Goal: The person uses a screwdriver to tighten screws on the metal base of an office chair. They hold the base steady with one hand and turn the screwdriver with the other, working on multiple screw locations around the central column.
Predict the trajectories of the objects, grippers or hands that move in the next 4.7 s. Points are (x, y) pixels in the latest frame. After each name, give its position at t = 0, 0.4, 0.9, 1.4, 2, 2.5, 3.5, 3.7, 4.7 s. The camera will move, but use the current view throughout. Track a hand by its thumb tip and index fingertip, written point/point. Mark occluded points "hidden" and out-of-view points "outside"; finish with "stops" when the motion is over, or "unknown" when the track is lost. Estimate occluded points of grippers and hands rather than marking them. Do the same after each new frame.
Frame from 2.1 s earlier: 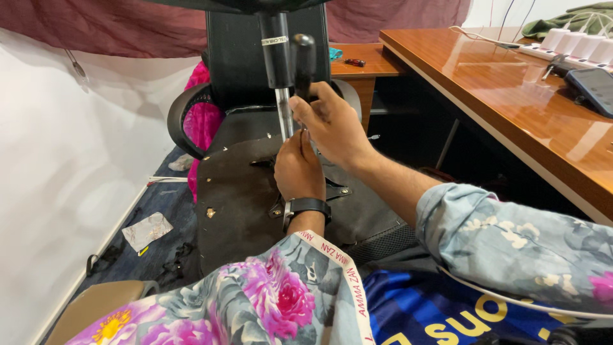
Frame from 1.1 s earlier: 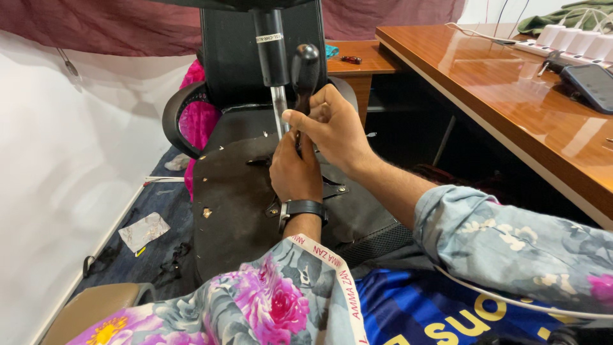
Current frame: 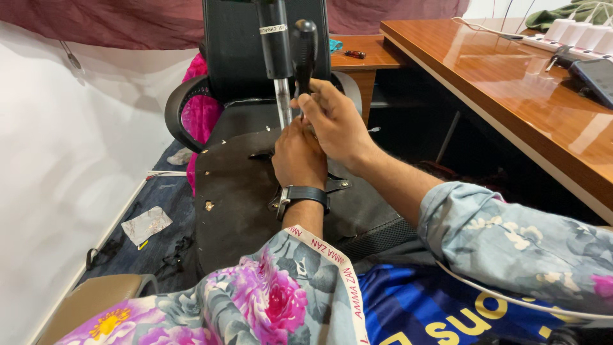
black-handled screwdriver: (304, 73) (302, 77) (307, 85) (315, 84) (393, 109) (388, 123) (354, 115) (358, 118) (352, 117)
left hand: (311, 119)/(309, 124) (306, 122)/(311, 119) (306, 124)/(306, 129) (306, 125)/(302, 126) (330, 152)/(329, 148) (348, 173)/(341, 157) (346, 162)/(344, 163) (344, 168)/(346, 164) (349, 160)/(341, 157)
right hand: (304, 98)/(297, 85) (297, 107)/(294, 87) (294, 109)/(304, 96) (297, 105)/(313, 97) (368, 120)/(370, 115) (365, 132)/(372, 128) (345, 145)/(345, 144) (345, 147)/(337, 146) (345, 148)/(346, 148)

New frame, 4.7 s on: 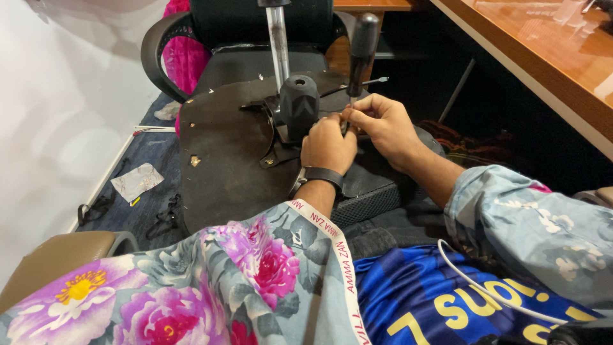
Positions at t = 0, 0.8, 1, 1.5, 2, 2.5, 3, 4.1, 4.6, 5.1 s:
black-handled screwdriver: (357, 75) (366, 75) (369, 78) (351, 75) (351, 73) (358, 78) (351, 82) (376, 76) (360, 76) (356, 70)

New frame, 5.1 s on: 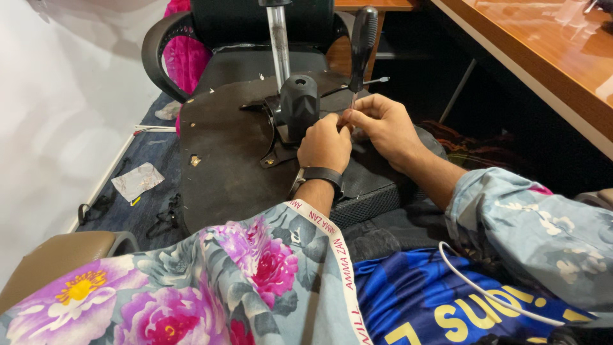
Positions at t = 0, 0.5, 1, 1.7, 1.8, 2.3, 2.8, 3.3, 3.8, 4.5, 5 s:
right hand: (348, 113)/(348, 111) (349, 109)/(342, 109) (350, 110)/(350, 110) (349, 111)/(352, 108) (352, 110)/(351, 112) (349, 110)/(349, 110) (346, 111)/(346, 108) (347, 106)/(338, 104) (352, 105)/(349, 109) (351, 108)/(342, 108) (353, 107)/(344, 101)

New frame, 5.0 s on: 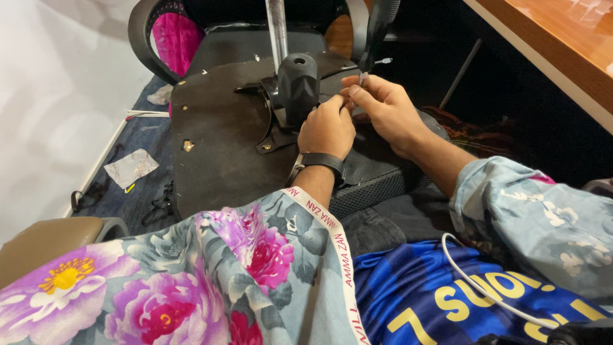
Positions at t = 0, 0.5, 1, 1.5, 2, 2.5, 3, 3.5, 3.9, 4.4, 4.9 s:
black-handled screwdriver: (371, 50) (366, 56) (363, 55) (372, 58) (359, 54) (356, 57) (360, 50) (358, 53) (357, 55) (361, 52) (351, 51)
right hand: (355, 91)/(345, 85) (350, 92)/(346, 95) (348, 93)/(350, 94) (349, 95)/(359, 95) (350, 93)/(347, 95) (349, 97)/(344, 98) (356, 88)/(352, 87) (351, 90)/(345, 91) (350, 90)/(357, 93) (356, 85)/(352, 87) (350, 90)/(342, 89)

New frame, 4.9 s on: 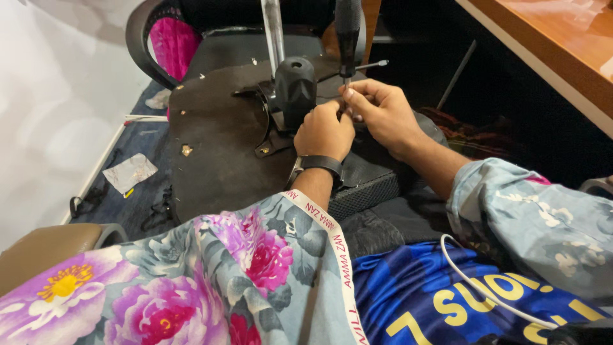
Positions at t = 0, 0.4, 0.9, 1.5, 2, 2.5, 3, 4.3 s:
black-handled screwdriver: (347, 55) (351, 56) (358, 58) (368, 52) (358, 54) (354, 51) (354, 54) (363, 48)

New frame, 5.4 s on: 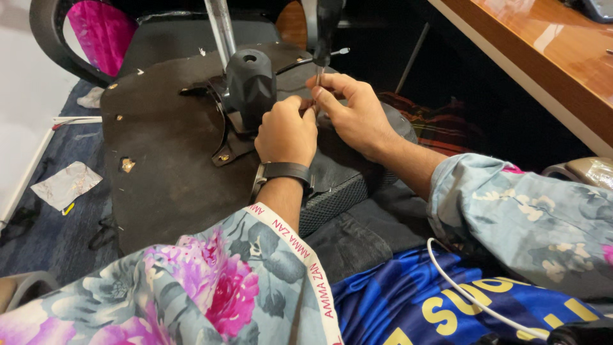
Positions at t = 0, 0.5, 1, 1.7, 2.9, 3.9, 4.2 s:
black-handled screwdriver: (324, 44) (297, 47) (307, 50) (303, 52) (308, 59) (313, 59) (303, 59)
right hand: (316, 92)/(308, 85) (308, 88)/(293, 81) (303, 91)/(307, 95) (307, 95)/(297, 91) (306, 97)/(296, 93) (304, 95)/(297, 92) (303, 95)/(303, 95)

